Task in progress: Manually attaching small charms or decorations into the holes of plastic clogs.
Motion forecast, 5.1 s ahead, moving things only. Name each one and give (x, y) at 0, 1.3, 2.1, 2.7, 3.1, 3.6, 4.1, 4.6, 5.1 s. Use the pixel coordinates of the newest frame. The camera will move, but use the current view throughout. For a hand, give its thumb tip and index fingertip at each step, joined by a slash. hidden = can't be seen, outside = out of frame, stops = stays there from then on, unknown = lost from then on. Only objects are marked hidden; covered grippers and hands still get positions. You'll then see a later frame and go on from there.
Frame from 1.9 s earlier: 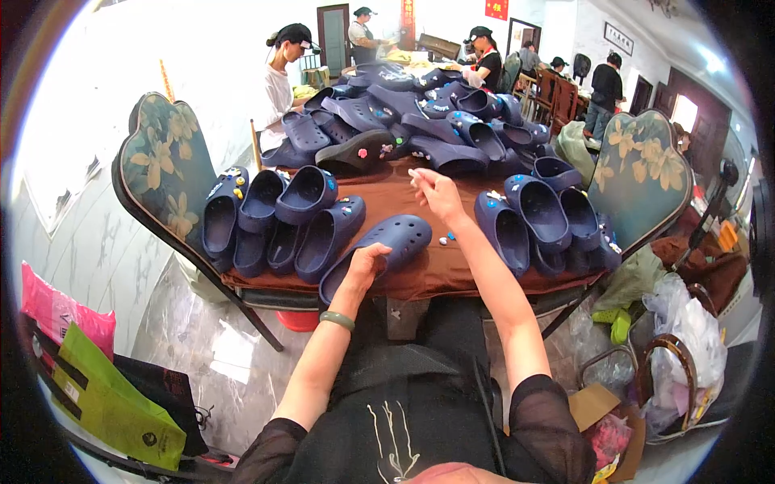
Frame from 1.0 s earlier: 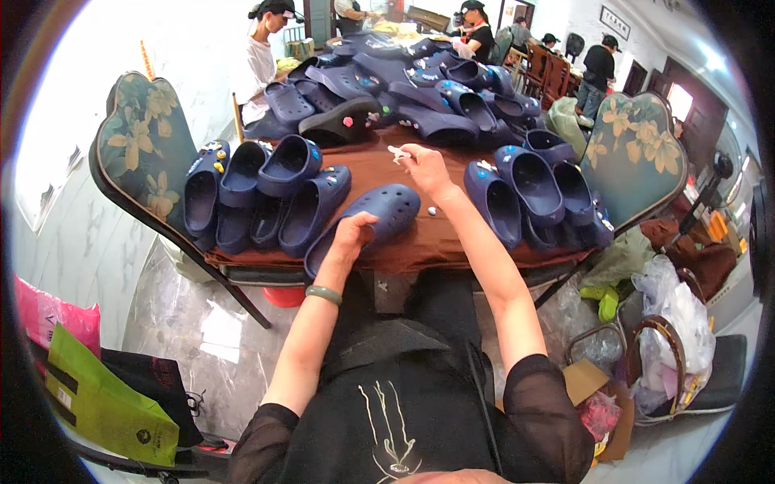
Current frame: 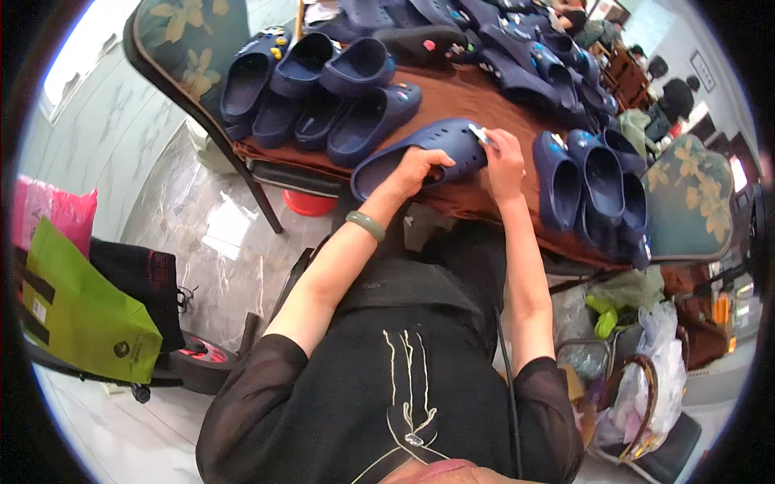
long white charm: (478, 133) (485, 148) (470, 142) (479, 143) (480, 145) (482, 143) (483, 146) (485, 145) (491, 153)
left hand: (450, 161)/(452, 158) (455, 185)/(458, 168) (440, 166)/(440, 164) (444, 160)/(441, 158) (441, 158)/(434, 158) (445, 156)/(439, 158) (444, 158)/(439, 155) (448, 159)/(445, 158) (453, 175)/(457, 159)
right hand: (488, 144)/(492, 133) (480, 155)/(481, 139) (474, 152)/(482, 141) (487, 145)/(498, 139) (487, 163)/(490, 150) (496, 158)/(502, 154) (497, 159)/(502, 161) (527, 174)/(525, 170) (518, 166)/(520, 166)

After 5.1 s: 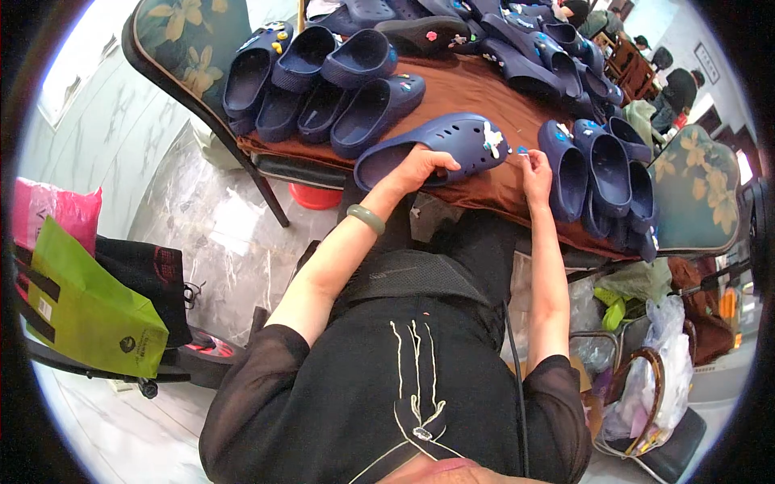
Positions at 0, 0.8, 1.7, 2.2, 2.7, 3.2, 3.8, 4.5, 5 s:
long white charm: (492, 139) (474, 120) (495, 155) (495, 161) (493, 150) (473, 116) (464, 119) (466, 123) (474, 115)
small pink and white charm: (524, 155) (510, 130) (454, 143) (453, 152) (445, 140) (433, 115) (424, 120) (427, 125) (432, 113)
small bright blue charm: (519, 150) (519, 150) (519, 150) (519, 150) (519, 150) (519, 150) (509, 147) (482, 142) (487, 135)
left hand: (453, 163)/(458, 147) (445, 128)/(440, 132) (460, 179)/(463, 147) (460, 185)/(460, 151) (459, 166)/(457, 143) (447, 120)/(439, 119) (437, 129)/(436, 124) (435, 128)/(439, 127) (455, 148)/(462, 136)
right hand: (519, 153)/(522, 153) (510, 126)/(505, 126) (459, 144)/(459, 139) (454, 153)/(442, 120) (448, 141)/(443, 118) (529, 141)/(528, 141) (497, 149)/(505, 141) (458, 146)/(465, 140) (468, 150)/(465, 137)

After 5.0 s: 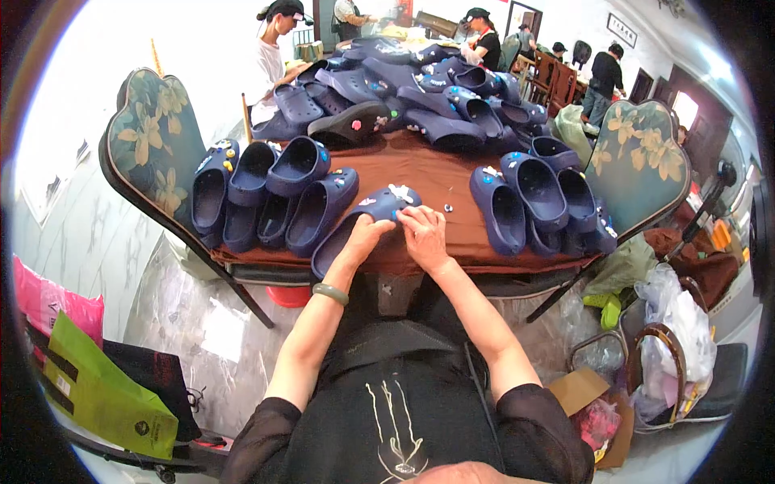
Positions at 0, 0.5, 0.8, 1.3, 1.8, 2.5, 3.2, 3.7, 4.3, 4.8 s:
tiny round white and dark charm: (448, 208) (448, 208) (448, 208) (448, 208) (448, 208) (448, 208) (448, 208) (434, 212) (412, 211) (392, 211)
left hand: (393, 228)/(397, 215) (394, 231)/(397, 212) (391, 226)/(392, 210) (394, 223)/(396, 214) (399, 225)/(398, 217) (401, 233)/(396, 226) (395, 230)/(391, 211) (399, 239)/(396, 219) (397, 223)/(395, 214) (386, 207)/(393, 209)
right hand: (406, 226)/(400, 216) (405, 225)/(402, 215) (407, 222)/(400, 212) (406, 236)/(399, 214) (409, 222)/(419, 212) (399, 223)/(418, 199) (451, 213)/(455, 205) (434, 214)/(436, 208) (430, 207)/(428, 204) (396, 214)/(397, 206)

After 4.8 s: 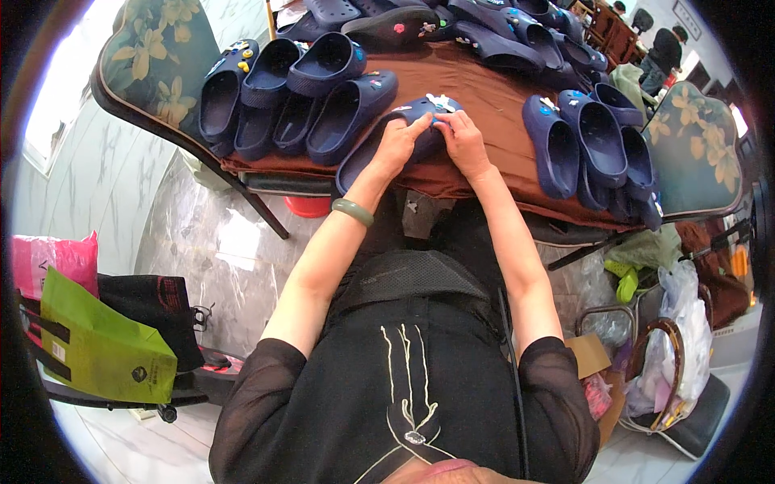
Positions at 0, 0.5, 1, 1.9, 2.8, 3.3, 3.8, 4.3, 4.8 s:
navy blue clog: (397, 139) (397, 138) (397, 139) (400, 137) (393, 139) (400, 136) (398, 134) (414, 147) (412, 149)
long white charm: (441, 103) (438, 101) (436, 104) (445, 107) (445, 105) (449, 108) (445, 105) (460, 114) (456, 117)
small pink and white charm: (402, 109) (400, 107) (400, 112) (404, 110) (404, 110) (407, 110) (403, 108) (417, 122) (414, 126)
tiny round white and dark charm: (436, 119) (432, 121) hidden hidden (446, 117) (450, 122) (455, 128) (459, 134) (454, 136)
left hand: (429, 113)/(436, 117) (427, 112)/(432, 122) (426, 121)/(418, 129) (434, 132)/(427, 120) (433, 139)/(423, 135) (435, 140)/(426, 133) (432, 135)/(422, 129) (449, 156)/(438, 151) (451, 161)/(431, 168)
right hand: (438, 124)/(440, 115) (432, 127)/(435, 120) (437, 146)/(429, 124) (481, 135)/(474, 140) (448, 126)/(449, 120) (446, 141)/(447, 123) (442, 139)/(447, 116) (460, 131)/(474, 119) (449, 134)/(466, 121)

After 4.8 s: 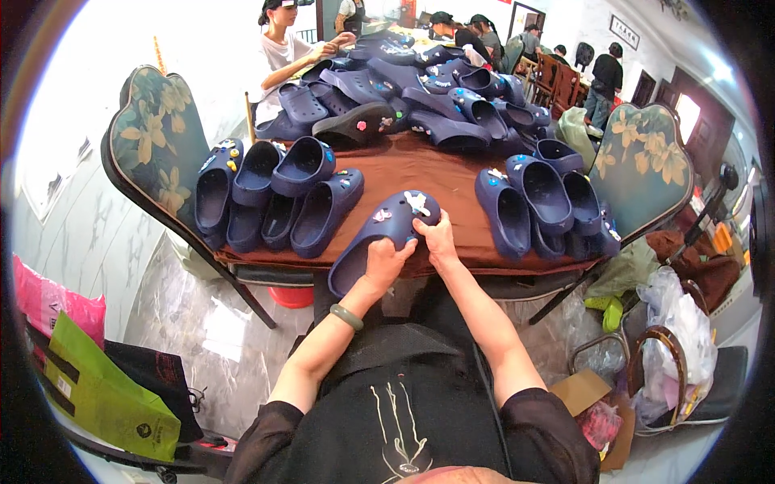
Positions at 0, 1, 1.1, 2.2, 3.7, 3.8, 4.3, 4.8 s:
navy blue clog: (383, 236) (380, 231) (379, 230) (337, 118) (381, 150) (379, 151) (379, 164) (379, 164)
navy blue clog: (504, 212) (504, 212) (504, 212) (504, 212) (503, 206) (495, 207) (433, 207) (397, 231)
long white charm: (417, 203) (412, 197) (412, 196) (358, 88) hidden hidden hidden hidden
small bright blue charm: (412, 240) hidden hidden (344, 107) hidden hidden hidden hidden
long white charm: (498, 174) (498, 174) (498, 174) (498, 174) (500, 176) (489, 176) (429, 168) (419, 186)
small red charm: hidden hidden hidden hidden hidden hidden (446, 183) (425, 212)
left hand: (417, 242)/(400, 250) (411, 222)/(403, 213) (412, 223)/(402, 214) (334, 153)/(320, 151) (369, 175)/(370, 172) (368, 177)/(368, 173) (415, 205)/(407, 207) (389, 214)/(380, 216)
right hand: (413, 219)/(427, 205) (419, 209)/(418, 209) (419, 209)/(418, 209) (439, 224)/(440, 221) (493, 228)/(500, 221) (483, 226)/(489, 220) (428, 224)/(430, 224) (425, 192)/(433, 179)

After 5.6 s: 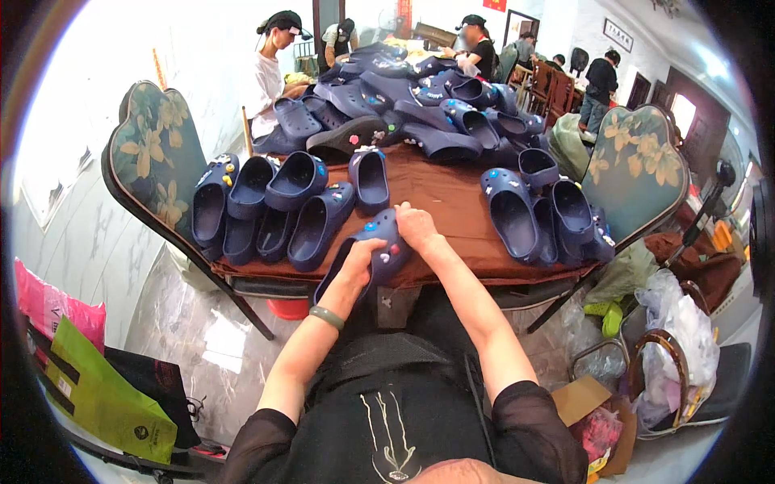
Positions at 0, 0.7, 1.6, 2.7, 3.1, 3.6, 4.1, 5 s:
long white charm: (427, 209) (445, 220) stops
left hand: (384, 242)/(389, 236) (388, 223)/(394, 228) (387, 225)/(392, 226) (387, 223)/(395, 224) (390, 225)/(394, 224) (396, 232)/(398, 227) stops
right hand: (393, 213)/(400, 216) (407, 246)/(400, 218) (400, 232)/(394, 221) (404, 239)/(398, 228) (406, 228)/(401, 228) (416, 192)/(408, 193) (374, 212)/(380, 211) (374, 215)/(384, 215)

